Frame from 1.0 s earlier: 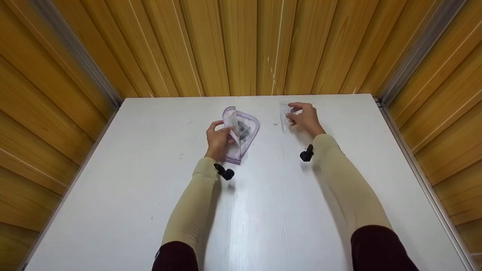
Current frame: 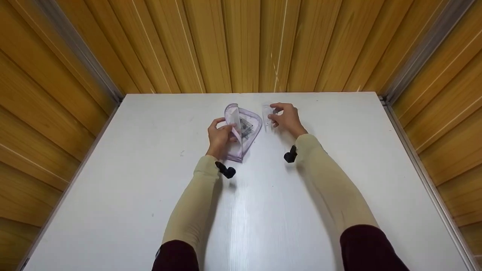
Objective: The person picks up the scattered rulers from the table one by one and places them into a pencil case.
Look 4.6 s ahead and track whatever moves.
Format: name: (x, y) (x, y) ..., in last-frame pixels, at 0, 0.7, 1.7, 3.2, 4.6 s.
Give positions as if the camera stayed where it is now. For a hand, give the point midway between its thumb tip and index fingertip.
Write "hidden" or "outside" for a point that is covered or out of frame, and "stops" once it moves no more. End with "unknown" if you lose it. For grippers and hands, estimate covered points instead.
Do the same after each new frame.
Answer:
clear plastic ruler: (270, 117) (254, 118) (246, 122) stops
right hand: (274, 113) (260, 117) (252, 121) (250, 124) (253, 120)

